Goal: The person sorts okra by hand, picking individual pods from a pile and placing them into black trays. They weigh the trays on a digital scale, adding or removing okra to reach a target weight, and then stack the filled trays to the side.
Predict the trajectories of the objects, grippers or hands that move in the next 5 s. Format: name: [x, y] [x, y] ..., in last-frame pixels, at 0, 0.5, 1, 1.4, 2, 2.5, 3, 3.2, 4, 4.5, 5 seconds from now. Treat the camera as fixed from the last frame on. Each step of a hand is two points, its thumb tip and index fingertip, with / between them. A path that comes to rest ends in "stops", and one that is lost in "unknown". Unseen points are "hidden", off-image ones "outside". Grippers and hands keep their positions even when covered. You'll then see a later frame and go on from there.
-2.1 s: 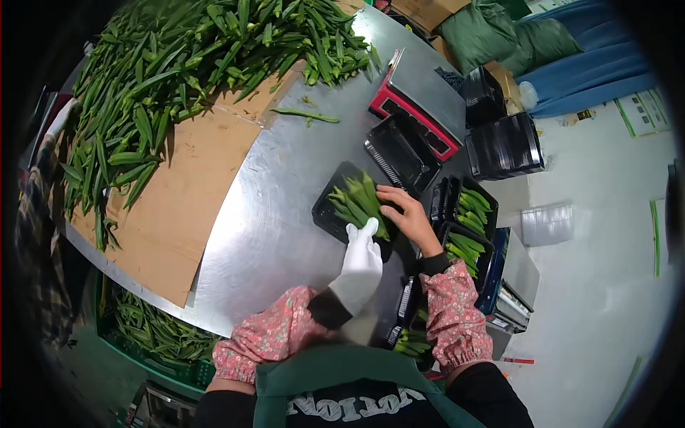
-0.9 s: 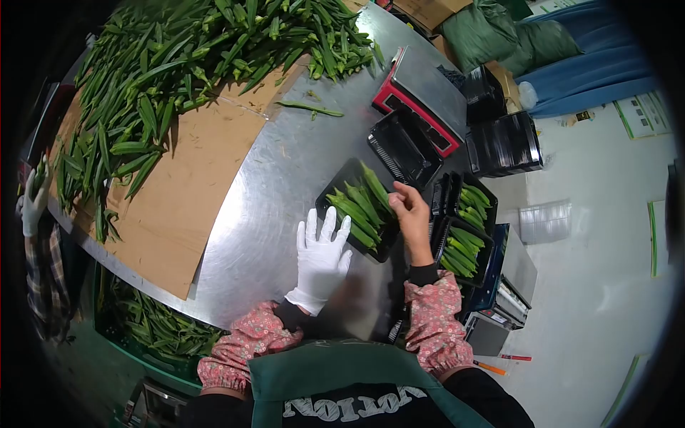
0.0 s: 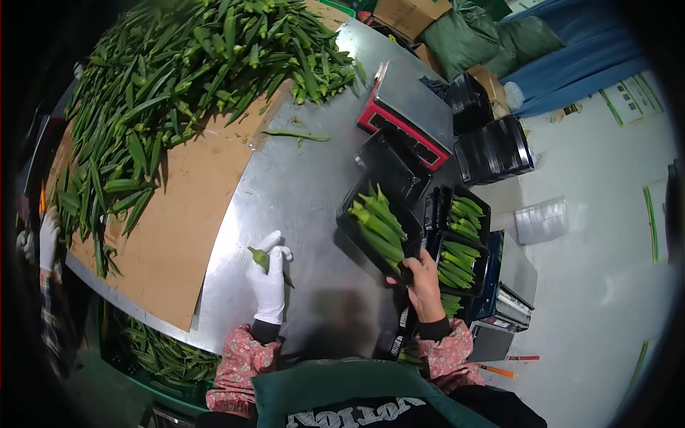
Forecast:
black tray filled with okra: [379, 227] [382, 173] [338, 218] [331, 236] [325, 228] [342, 211] [426, 103] [431, 97] stops
black plastic tray: [395, 166] [395, 166] [395, 166] [395, 166] [395, 166] [395, 166] [395, 166] [395, 166] [395, 166] [386, 180] [383, 183]
stack of empty black trays: [395, 169] [395, 169] [395, 169] [395, 169] [395, 169] [395, 169] [395, 169] [395, 169] [395, 169] [385, 183] [382, 184]
okra pod: [267, 263] [279, 264] hidden hidden hidden [310, 206] [296, 235] [291, 247] [270, 295] [305, 263] [433, 138]
left hand: [277, 249]/[276, 236] [289, 255]/[288, 242] [325, 230]/[340, 212] [339, 235]/[342, 230] [305, 213]/[309, 203] [304, 210]/[309, 188] [158, 384]/[149, 370] [180, 396]/[168, 388] [263, 273]/[277, 273] [300, 239]/[315, 228] [339, 233]/[322, 201]
right hand: [405, 259]/[402, 249] [418, 204]/[420, 191] [380, 243]/[384, 227] [380, 247]/[383, 228] [371, 242]/[373, 222] [391, 224]/[391, 206] [439, 121]/[437, 125] [430, 125]/[431, 126] [339, 251]/[347, 234] [380, 214]/[387, 198] [436, 159]/[434, 158]

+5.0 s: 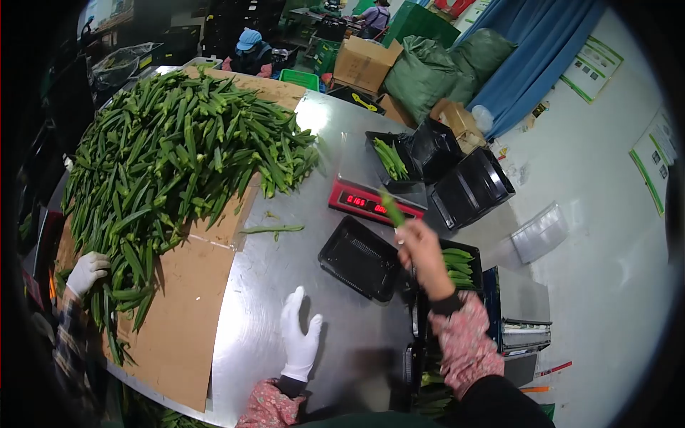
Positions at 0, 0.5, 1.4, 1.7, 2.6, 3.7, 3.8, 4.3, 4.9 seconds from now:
black tray filled with okra: [392, 159] [392, 159] [392, 159] [417, 192] [445, 414] hidden hidden hidden hidden
black plastic tray: [362, 259] [362, 259] [362, 259] [362, 259] [362, 259] [356, 252] [356, 252] [364, 254] [295, 311]
okra pod: [393, 211] [402, 160] hidden hidden hidden hidden hidden hidden hidden
left hand: [323, 318]/[301, 293] [326, 318]/[307, 294] [327, 317]/[308, 296] [326, 317]/[309, 298] [323, 315]/[312, 301] [329, 356]/[324, 345] [330, 355]/[324, 344] [327, 354]/[325, 346] [263, 347]/[238, 332]
right hand: [399, 232]/[398, 230] [419, 164]/[422, 161] [403, 176]/[401, 183] [445, 216]/[443, 219] [479, 410]/[482, 414] [351, 279]/[352, 273] [352, 276]/[354, 270] [368, 272]/[371, 265] [305, 358]/[299, 352]

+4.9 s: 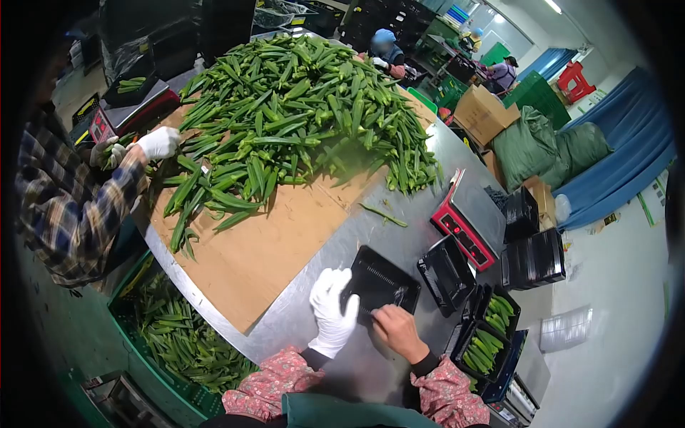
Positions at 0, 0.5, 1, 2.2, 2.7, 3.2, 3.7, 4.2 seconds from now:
black plastic tray: [381, 285] [365, 315] stops
bunch of okra pods: hidden hidden hidden [318, 228] [306, 228] [314, 229] [306, 228] [303, 229]
okra pod: hidden hidden hidden [316, 195] [336, 210] [319, 223] [309, 220] hidden
okra pod: hidden hidden hidden hidden hidden hidden [336, 119] [348, 185]
left hand: [354, 297]/[347, 274] [343, 236]/[346, 227] [339, 232]/[344, 224] [300, 212]/[319, 204] [300, 215]/[304, 204] [309, 218]/[313, 207] [299, 214]/[310, 203] [293, 213]/[309, 201]
right hand: [376, 323]/[376, 316] [382, 286]/[387, 283] [350, 104]/[362, 109] [347, 190]/[336, 199] [333, 206]/[335, 205] [347, 174]/[345, 174] [338, 140]/[342, 134] [357, 194]/[349, 192]

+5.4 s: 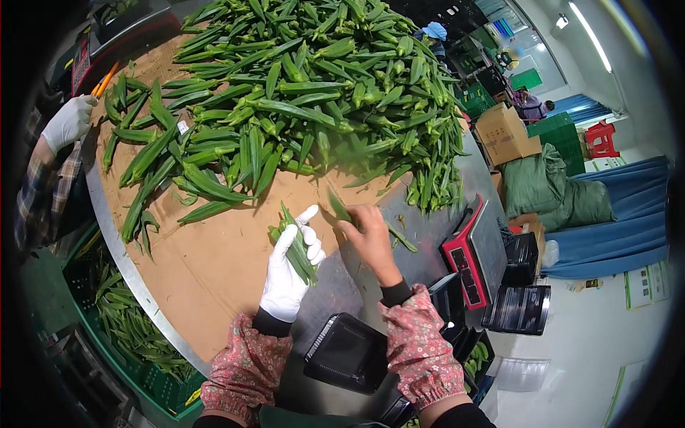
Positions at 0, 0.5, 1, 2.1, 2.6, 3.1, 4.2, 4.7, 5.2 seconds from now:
bunch of okra pods: [295, 249] [308, 253] [307, 252] [307, 251] [309, 247] [308, 249] [321, 250] [336, 267] [332, 307]
okra pod: [340, 210] [353, 237] [336, 249] hidden hidden hidden hidden hidden hidden
okra pod: hidden hidden hidden [357, 210] [318, 234] [317, 236] hidden hidden hidden
okra pod: hidden hidden hidden hidden hidden [359, 186] [331, 243] hidden hidden
left hand: [291, 225]/[312, 210] [306, 231]/[326, 214] [304, 229]/[323, 213] [307, 230]/[323, 210] [303, 228]/[320, 211] [302, 228]/[319, 212] [315, 234]/[332, 219] [341, 255]/[349, 236] [335, 297]/[345, 266]
right hand: [345, 223]/[345, 208] [371, 237]/[352, 230] [349, 249]/[333, 239] [371, 217]/[356, 219] [360, 210]/[358, 206] [368, 197]/[362, 201] [340, 157]/[365, 144] [377, 267]/[389, 242] [387, 276]/[391, 271]

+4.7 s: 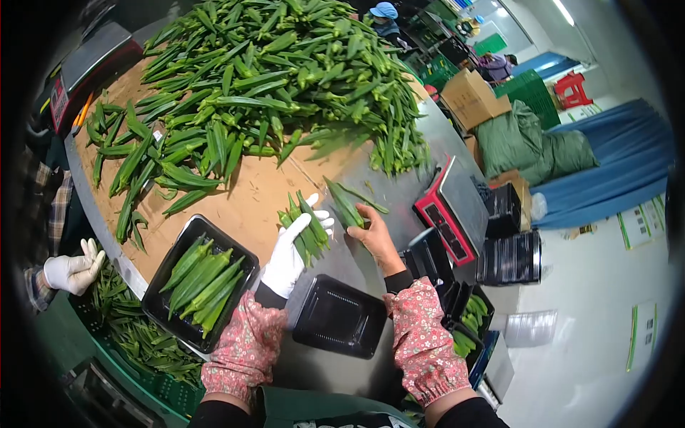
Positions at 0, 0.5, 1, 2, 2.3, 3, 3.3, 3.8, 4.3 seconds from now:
bunch of okra pods: [305, 230] [300, 261] [304, 305] [173, 361] [260, 364] [308, 388] [343, 405] [361, 418] [368, 405]
okra pod: [347, 203] [353, 217] [365, 273] [292, 326] [296, 335] [321, 372] [347, 386] [363, 399] [370, 389]
left hand: [305, 216]/[313, 200] [296, 244]/[305, 220] [297, 284]/[315, 262] [139, 340]/[153, 298] [248, 339]/[267, 316] [293, 370]/[306, 338] [333, 392]/[337, 360] [360, 409]/[359, 386] [365, 395]/[365, 379]
right hand: [349, 229]/[357, 206] [362, 239]/[366, 234] [390, 301]/[368, 301] [327, 352]/[326, 338] [328, 360]/[332, 343] [355, 392]/[364, 376] [365, 403]/[373, 389] [371, 415]/[382, 404] [384, 391]/[380, 377]

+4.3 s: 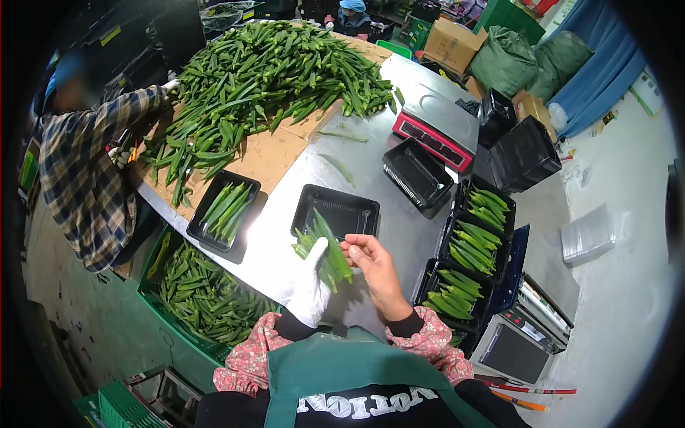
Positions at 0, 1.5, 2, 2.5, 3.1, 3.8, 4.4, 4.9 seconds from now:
black plastic tray: [337, 217] [351, 220] [342, 211] [342, 211] [342, 211] [353, 225] [372, 254] [372, 254]
bunch of okra pods: [325, 254] [342, 207] [342, 207] [342, 207] [342, 207] [350, 226] [368, 254] [368, 254]
okra pod: [338, 168] [358, 171] [315, 206] [316, 203] [325, 227] [345, 241] hidden hidden
left hand: [322, 244]/[327, 235] [312, 217]/[315, 206] [319, 217]/[324, 208] [324, 220]/[327, 213] [304, 206]/[323, 208] [320, 219]/[317, 196] [301, 157]/[307, 152] [292, 139]/[306, 137]
right hand: [349, 249]/[346, 237] [368, 182]/[353, 187] [330, 217]/[320, 229] [324, 235]/[321, 230] [340, 246]/[342, 234] [374, 217]/[382, 200] [350, 177]/[354, 179] [306, 63]/[331, 62]

